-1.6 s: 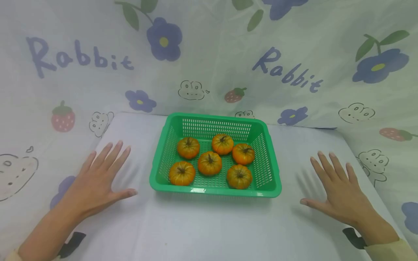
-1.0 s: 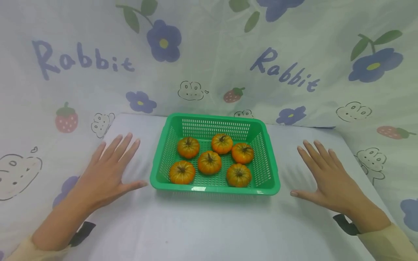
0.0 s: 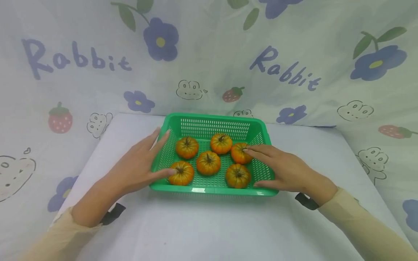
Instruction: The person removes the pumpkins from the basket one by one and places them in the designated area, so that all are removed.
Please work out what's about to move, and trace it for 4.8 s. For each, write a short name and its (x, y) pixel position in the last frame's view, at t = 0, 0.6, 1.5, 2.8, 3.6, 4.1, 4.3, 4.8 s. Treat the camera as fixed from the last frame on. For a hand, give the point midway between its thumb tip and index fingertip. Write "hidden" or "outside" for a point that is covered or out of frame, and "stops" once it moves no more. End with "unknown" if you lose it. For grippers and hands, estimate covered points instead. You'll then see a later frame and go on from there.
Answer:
left hand: (166, 151) (161, 141) (151, 148) (155, 154) unknown
right hand: (248, 170) (237, 175) (236, 176) stops

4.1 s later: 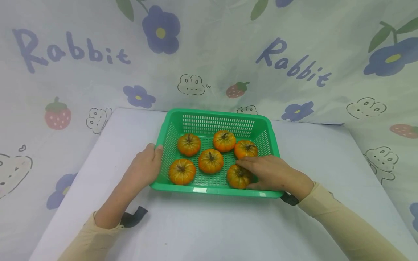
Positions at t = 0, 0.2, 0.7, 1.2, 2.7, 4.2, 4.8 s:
small orange pumpkin: (239, 176) (239, 176) (238, 175) (238, 175) (257, 158) (300, 147) (295, 142)
right hand: (238, 178) (238, 177) (237, 177) (237, 176) (258, 161) (302, 149) (294, 144)

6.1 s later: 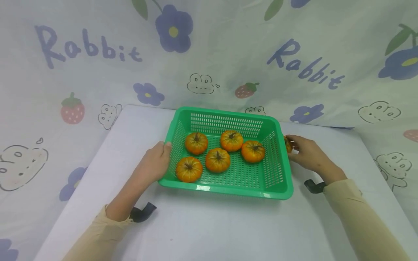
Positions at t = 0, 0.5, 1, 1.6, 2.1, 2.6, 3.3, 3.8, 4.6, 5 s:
right hand: (283, 146) (282, 147) (282, 147) (283, 146) (289, 142) (286, 140) (262, 144) (256, 150) (252, 152) (251, 152)

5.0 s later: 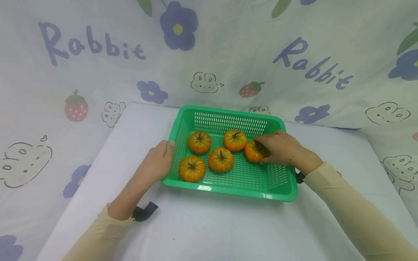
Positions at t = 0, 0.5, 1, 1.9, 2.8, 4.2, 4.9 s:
small orange pumpkin: (256, 152) (255, 151) (253, 150) (258, 148) (290, 139) (312, 143) (305, 149)
right hand: (255, 152) (254, 152) (253, 151) (258, 148) (292, 140) (313, 144) (308, 150)

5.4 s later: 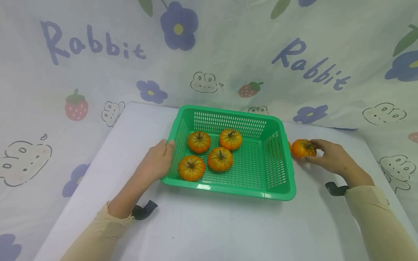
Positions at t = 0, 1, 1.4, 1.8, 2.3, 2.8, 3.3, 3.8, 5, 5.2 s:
right hand: (306, 151) (302, 151) (304, 149) (307, 146) (300, 139) (279, 134) (253, 130) (237, 131) (229, 140) (228, 140)

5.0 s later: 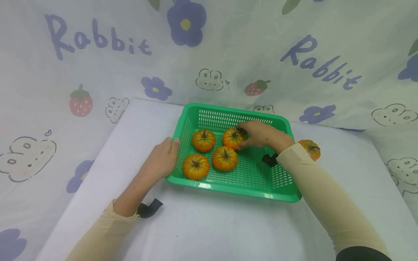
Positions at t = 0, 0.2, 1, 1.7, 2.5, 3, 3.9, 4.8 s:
small orange pumpkin: (234, 138) (234, 139) (233, 139) (233, 139) (236, 137) (245, 134) (291, 131) (312, 151)
right hand: (234, 139) (233, 139) (233, 139) (233, 139) (236, 136) (246, 133) (295, 133) (317, 153)

